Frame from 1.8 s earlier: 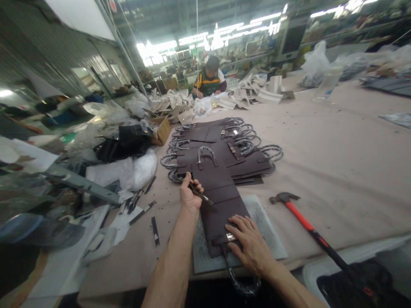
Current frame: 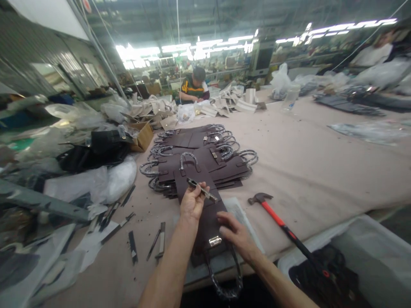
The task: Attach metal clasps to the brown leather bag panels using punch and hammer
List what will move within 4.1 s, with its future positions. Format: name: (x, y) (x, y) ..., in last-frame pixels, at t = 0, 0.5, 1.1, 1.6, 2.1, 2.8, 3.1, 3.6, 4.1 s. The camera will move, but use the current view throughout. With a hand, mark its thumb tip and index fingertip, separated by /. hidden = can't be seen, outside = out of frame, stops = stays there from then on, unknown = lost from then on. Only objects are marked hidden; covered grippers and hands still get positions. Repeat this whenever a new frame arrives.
thick dark metal punch: (206, 198) (231, 207) (228, 204) (145, 200) (129, 203) (136, 199) (132, 194) (139, 202) (139, 202)
right hand: (221, 227)/(216, 216) (231, 202)/(227, 204) (227, 210)/(223, 200) (224, 238)/(221, 224) (225, 243)/(222, 230) (225, 244)/(222, 230) stops

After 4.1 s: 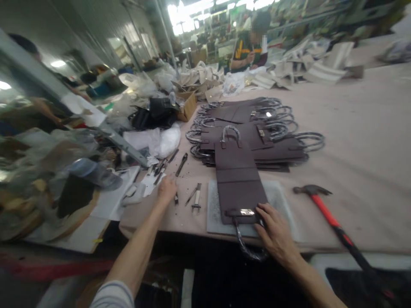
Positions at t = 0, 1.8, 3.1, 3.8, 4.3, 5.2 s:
silver two-pronged punch: (197, 197) (197, 197) (208, 184) (255, 205) (250, 211) (252, 211)
left hand: (174, 178)/(170, 178) (180, 196)/(177, 200) (217, 187)/(209, 185) (265, 209)/(262, 205) (261, 213)/(261, 209) (263, 213)/(262, 209)
right hand: (257, 224)/(255, 210) (260, 223)/(261, 210) (272, 234)/(267, 221) stops

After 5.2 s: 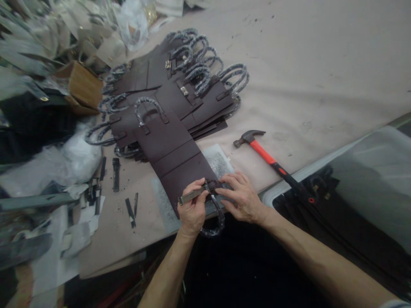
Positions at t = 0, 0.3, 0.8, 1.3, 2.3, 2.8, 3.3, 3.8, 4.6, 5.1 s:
silver two-pronged punch: (194, 194) (196, 194) (196, 198) (196, 198) (204, 189) (201, 190) (198, 198) (197, 197) (200, 192) (202, 188)
left hand: (205, 190)/(202, 188) (207, 189)/(204, 187) (205, 191)/(204, 190) (205, 190)/(204, 189) (209, 187)/(210, 186) (208, 188)/(208, 186) (206, 192)/(207, 190) (205, 191)/(206, 189) (208, 188)/(208, 186) (209, 187)/(210, 185)
right hand: (224, 200)/(216, 192) (223, 200)/(216, 192) (224, 200)/(216, 192) (224, 199)/(216, 192) (266, 170)/(266, 160) (270, 167)/(270, 160) (210, 176)/(212, 175) (208, 177)/(209, 173) (223, 164)/(222, 161) (267, 166)/(269, 161)

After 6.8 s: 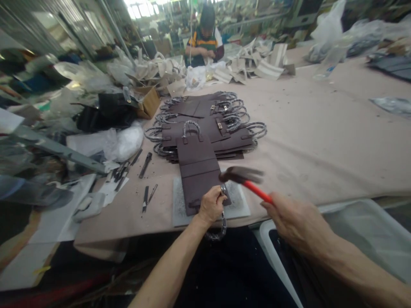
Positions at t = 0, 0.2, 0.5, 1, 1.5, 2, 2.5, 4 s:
red and black claw hammer: (270, 200) (279, 198) (275, 189) (270, 196) stops
silver two-pronged punch: (223, 191) (224, 191) (225, 190) (223, 192) (162, 178) (158, 191) stops
left hand: (223, 195)/(227, 194) (223, 196)/(227, 195) (224, 195)/(226, 196) (224, 196)/(227, 195) (169, 180)/(168, 186) (188, 201)/(189, 198) (193, 206)/(198, 207) (141, 195)/(140, 196)
right hand: (268, 201)/(278, 212) (268, 203)/(279, 214) (267, 193)/(276, 203) (235, 201)/(232, 192) (230, 205)/(227, 195) (225, 197)/(221, 197) (218, 199)/(217, 200) (214, 198)/(212, 196)

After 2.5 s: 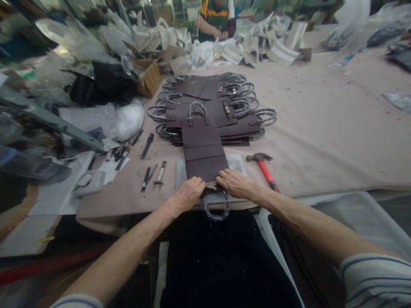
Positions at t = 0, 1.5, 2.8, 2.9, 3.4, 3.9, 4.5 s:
slim black punch: (146, 180) (146, 180) (158, 177) (173, 175) (197, 184) (199, 183) (201, 181)
left hand: (197, 188)/(201, 190) (143, 176)/(142, 177) (164, 178)/(162, 177) (179, 176)/(176, 175) (202, 184)/(202, 181) (204, 183)/(205, 180) (205, 181)/(207, 179)

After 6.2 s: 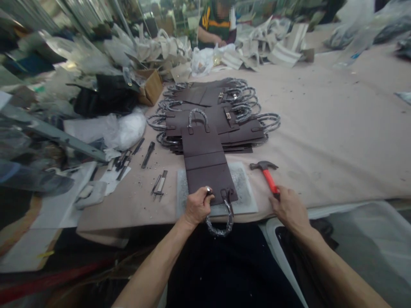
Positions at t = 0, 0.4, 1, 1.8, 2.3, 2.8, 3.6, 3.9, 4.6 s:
red and black claw hammer: (277, 193) (273, 196) (257, 201) (269, 194) stops
right hand: (272, 196)/(274, 190) (262, 188)/(263, 190) (252, 202)/(256, 209) (227, 194)/(224, 184) (220, 197)/(218, 187) (220, 197)/(218, 188) (221, 197)/(218, 187) (221, 197)/(218, 188) (267, 200)/(269, 197)

